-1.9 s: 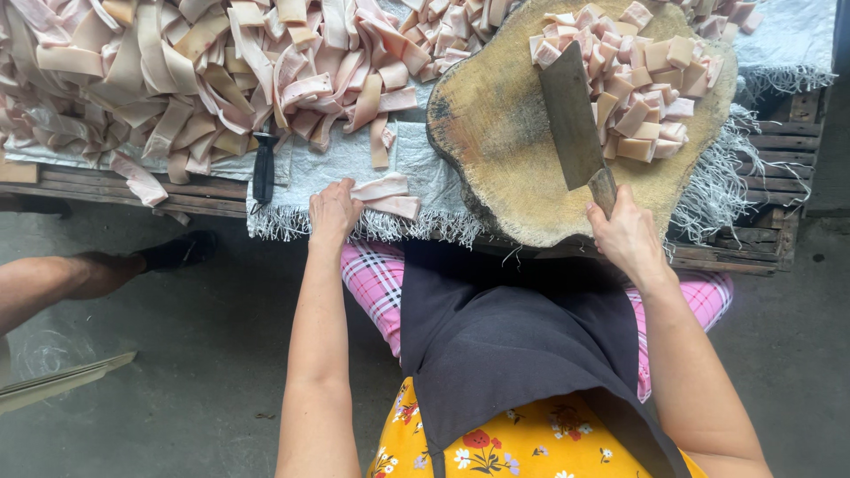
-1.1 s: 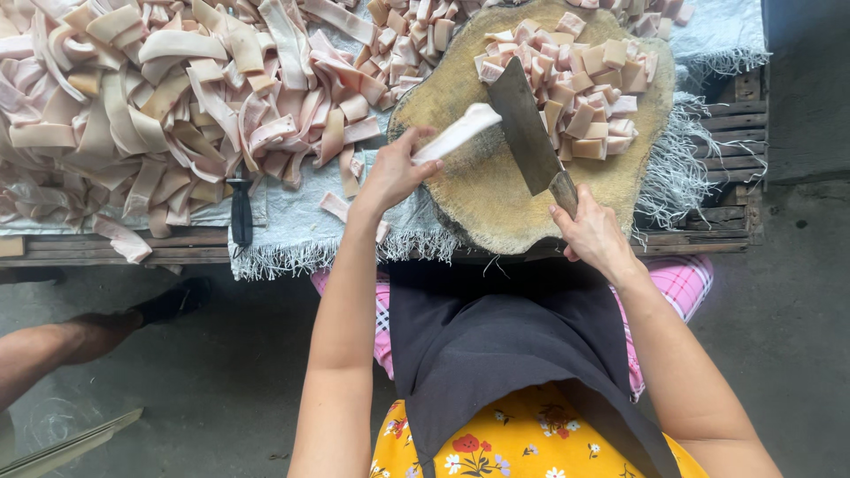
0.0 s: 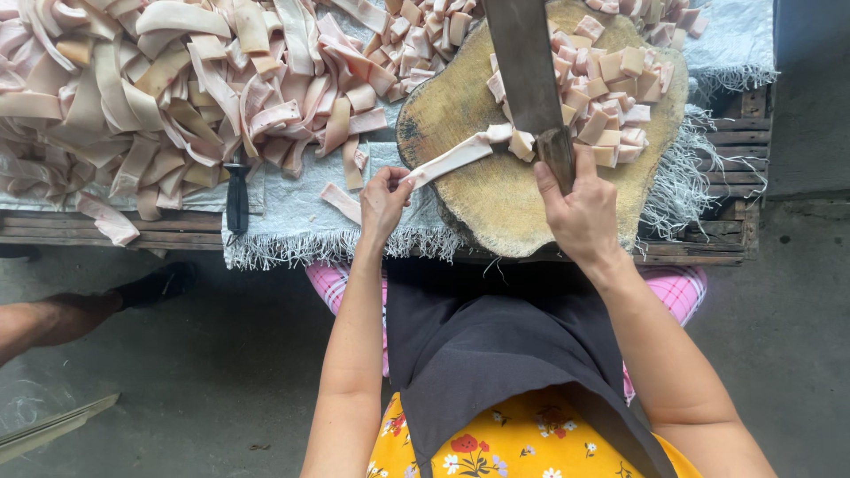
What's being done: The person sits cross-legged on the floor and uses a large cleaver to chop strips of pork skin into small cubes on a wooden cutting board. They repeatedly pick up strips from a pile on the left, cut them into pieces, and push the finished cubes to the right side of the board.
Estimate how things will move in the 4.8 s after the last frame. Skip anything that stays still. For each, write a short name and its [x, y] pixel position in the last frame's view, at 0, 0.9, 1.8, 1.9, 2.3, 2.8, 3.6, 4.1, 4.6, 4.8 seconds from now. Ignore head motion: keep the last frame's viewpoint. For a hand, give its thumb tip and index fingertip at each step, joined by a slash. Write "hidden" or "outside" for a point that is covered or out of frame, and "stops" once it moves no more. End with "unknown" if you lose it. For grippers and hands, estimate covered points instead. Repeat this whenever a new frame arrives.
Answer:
large cleaver: [531, 77] [479, 135] [502, 90] [462, 108] [488, 117] [477, 166] [541, 136] [529, 147] [479, 136] [501, 116]
pink pork skin strip: [345, 204] [345, 204] [345, 204] [345, 204] [345, 204] [344, 212] [331, 244] [464, 177] [462, 172] [453, 175]
left hand: [410, 179]/[408, 174] [427, 177]/[425, 174] [440, 174]/[439, 166] [441, 172]/[439, 169] [423, 169]/[421, 157] [384, 219]/[372, 213] [331, 237]/[333, 228] [428, 169]/[424, 164] [427, 180]/[421, 177] [427, 179]/[421, 175]
right hand: [542, 170]/[558, 162] [509, 202]/[524, 197] [518, 194]/[533, 182] [498, 202]/[512, 188] [516, 205]/[532, 199] [519, 228]/[538, 224] [565, 205]/[587, 197] [555, 218]/[570, 214] [508, 206]/[529, 199] [528, 193]/[542, 184]

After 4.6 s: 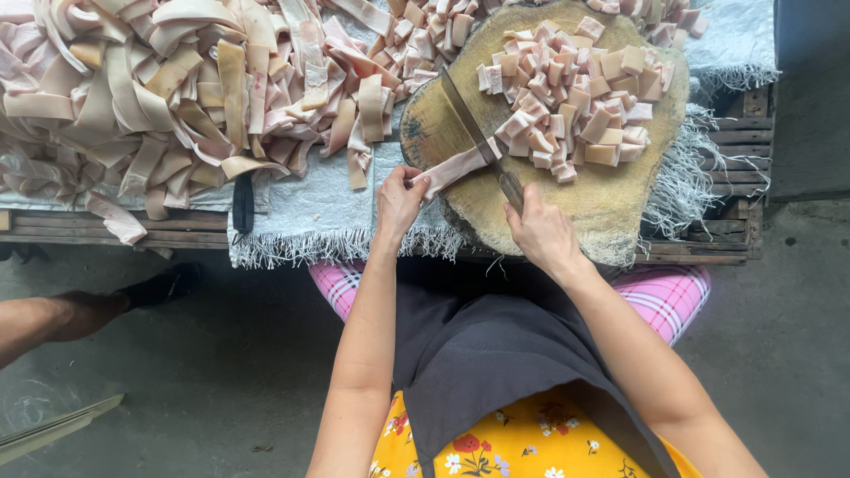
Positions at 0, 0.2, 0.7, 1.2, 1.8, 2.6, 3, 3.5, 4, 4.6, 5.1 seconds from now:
large cleaver: [475, 133] [497, 112] [481, 128] [472, 136] [468, 141] [452, 140] [456, 123] [479, 149] [534, 137] [521, 111] [544, 133]
handful of pink pork skin strips: [344, 86] [344, 86] [344, 86] [344, 86] [344, 86] [344, 86] [344, 86] [344, 86] [346, 68] [349, 142] [349, 165]
handful of cream and tan pork skin strips: [197, 21] [197, 21] [197, 21] [197, 21] [197, 21] [197, 21] [197, 21] [197, 21] [197, 21] [198, 10] [199, 0]
left hand: [425, 177]/[419, 175] [425, 177]/[419, 173] [435, 171]/[426, 168] [441, 163]/[436, 161] [446, 164]/[440, 161] [450, 164]/[443, 157] [447, 170]/[445, 161] [374, 72]/[354, 47] [373, 51]/[335, 25] [390, 136]/[367, 119] outside
right hand: [506, 202]/[527, 195] [525, 188]/[539, 179] [514, 196]/[533, 192] [502, 208]/[524, 196] [504, 213]/[521, 207] [489, 208]/[510, 199] [490, 192]/[502, 189] [516, 222]/[531, 211] [555, 200]/[576, 199] [543, 184]/[567, 165] [557, 201]/[579, 198]

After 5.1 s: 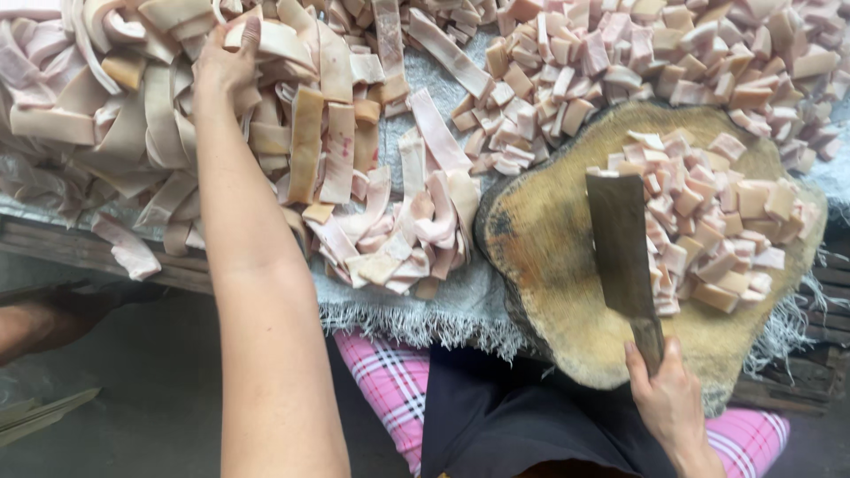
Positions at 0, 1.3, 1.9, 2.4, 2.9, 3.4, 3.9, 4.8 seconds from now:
large cleaver: [624, 260] [625, 266] [625, 256] [622, 258] [602, 264] [582, 262] [616, 259] [607, 257]
handful of cream and tan pork skin strips: [259, 46] [374, 238] stops
handful of curled pork skin strips: hidden [310, 120] [329, 97] [396, 168] [391, 188] [399, 187] stops
whitish pork skin strip: hidden hidden hidden [389, 137] [397, 194] [380, 169] [476, 180] [515, 261]
left hand: [262, 21]/[223, 13] [370, 139]/[328, 127] [361, 107]/[342, 114] [440, 180]/[420, 186] [445, 217]/[421, 214] [409, 186]/[390, 179] [457, 230]/[475, 195] [472, 271]/[465, 258]
right hand: [630, 347]/[653, 345] [632, 355]/[661, 346] [622, 340]/[646, 346] [624, 346]/[649, 343] [621, 357]/[647, 333] [610, 346]/[635, 335] [629, 344]/[650, 327] [622, 358]/[637, 339]

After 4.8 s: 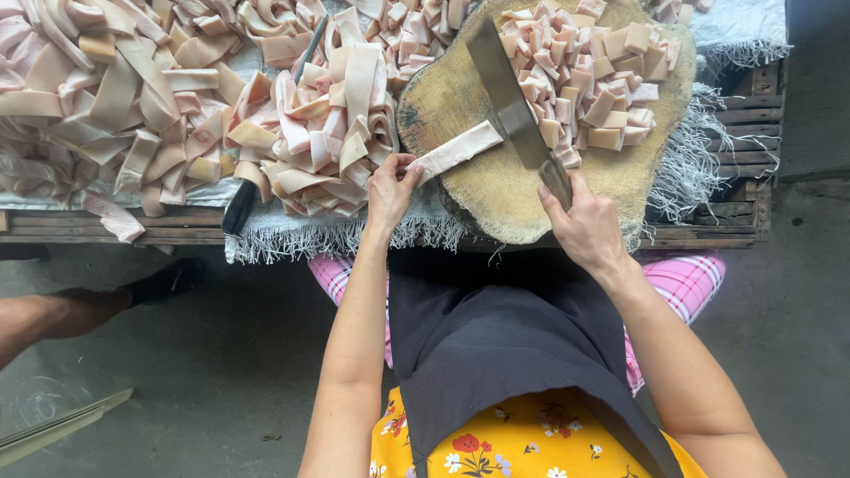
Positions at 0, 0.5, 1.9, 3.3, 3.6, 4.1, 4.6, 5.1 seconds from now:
large cleaver: [513, 106] [483, 116] [532, 81] [584, 90] [703, 99] outside outside outside
heap of pork skin cubes: [588, 80] [588, 80] [588, 80] [588, 80] [575, 86] outside outside outside
whitish pork skin strip: [454, 151] [441, 159] [465, 151] [480, 153] hidden hidden hidden hidden
left hand: [418, 166]/[412, 159] [416, 168]/[409, 161] [454, 156]/[449, 148] [467, 153]/[467, 146] [571, 184]/[541, 120] [586, 4]/outside outside outside
right hand: [543, 191]/[557, 178] [517, 182]/[537, 177] [544, 173]/[561, 163] [581, 181]/[593, 177] [657, 184]/[672, 188] [633, 84]/[651, 90] outside [735, 14]/[738, 22]

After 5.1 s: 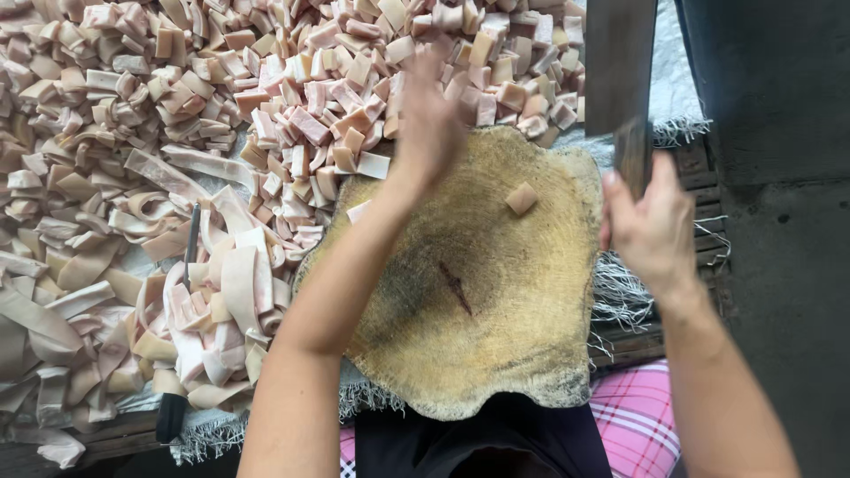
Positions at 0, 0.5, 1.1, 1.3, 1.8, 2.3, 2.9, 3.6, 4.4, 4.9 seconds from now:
large cleaver: [620, 69] [606, 171] [531, 221] [542, 214] [546, 202] [468, 285] [450, 279] [431, 288] [404, 283] [386, 285]
long pale pork skin strip: [240, 285] [240, 285] [240, 285] [240, 285] [240, 285] [256, 260] [396, 292] [389, 298] [378, 310] [388, 311]
left hand: [444, 95]/[470, 70] [447, 15]/outside [400, 78]/[376, 43] [402, 5]/outside [233, 274]/[228, 274] [270, 291]/[243, 279] [351, 311]/[359, 301] [357, 319]/[353, 312] [352, 330]/[347, 320] [363, 329]/[358, 320]
right hand: [609, 174]/[618, 173] [580, 274]/[598, 266] [544, 311]/[565, 293] [551, 310]/[571, 292] [552, 300]/[576, 280] [495, 358]/[512, 314] [484, 355]/[492, 317] [470, 356]/[486, 327] [449, 345]/[470, 329] [437, 351]/[455, 330]

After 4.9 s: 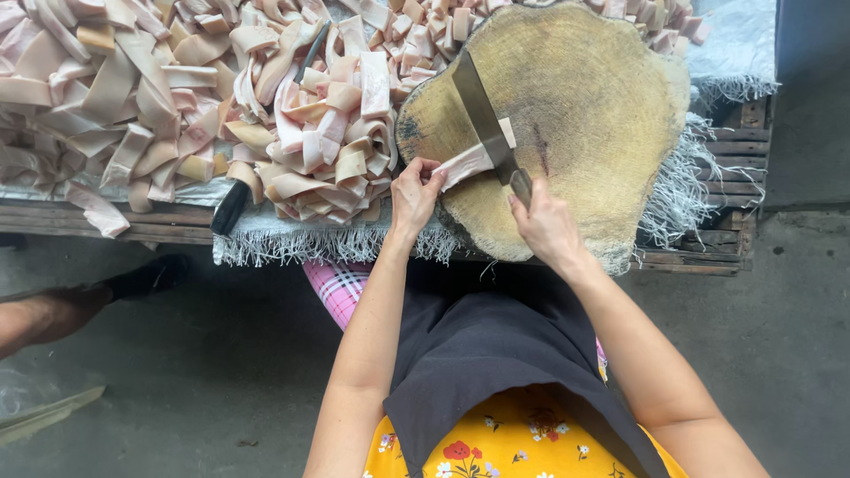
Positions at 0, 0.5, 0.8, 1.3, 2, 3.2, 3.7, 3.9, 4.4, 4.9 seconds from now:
large cleaver: [486, 122] [478, 96] [509, 95] [486, 125] [479, 121] [536, 123] [570, 74] [495, 116] [486, 121] [536, 78]
flat white pork skin strip: [375, 82] [375, 82] [375, 82] [375, 82] [375, 82] [449, 122] [471, 155] stops
left hand: [443, 168]/[438, 162] [447, 162]/[442, 158] [451, 165]/[449, 159] [461, 162]/[456, 158] [455, 161]/[451, 158] [427, 128]/[430, 122] [441, 160]/[436, 157] [441, 164]/[435, 160] [450, 161]/[444, 156] [452, 160]/[450, 155]
right hand: [513, 192]/[531, 183] [498, 184]/[518, 178] [527, 184]/[545, 183] [517, 194]/[535, 191] [510, 188]/[522, 187] [549, 198]/[568, 194] [554, 169]/[570, 161] [519, 182]/[537, 171] [510, 185]/[527, 173] [530, 174]/[543, 159]

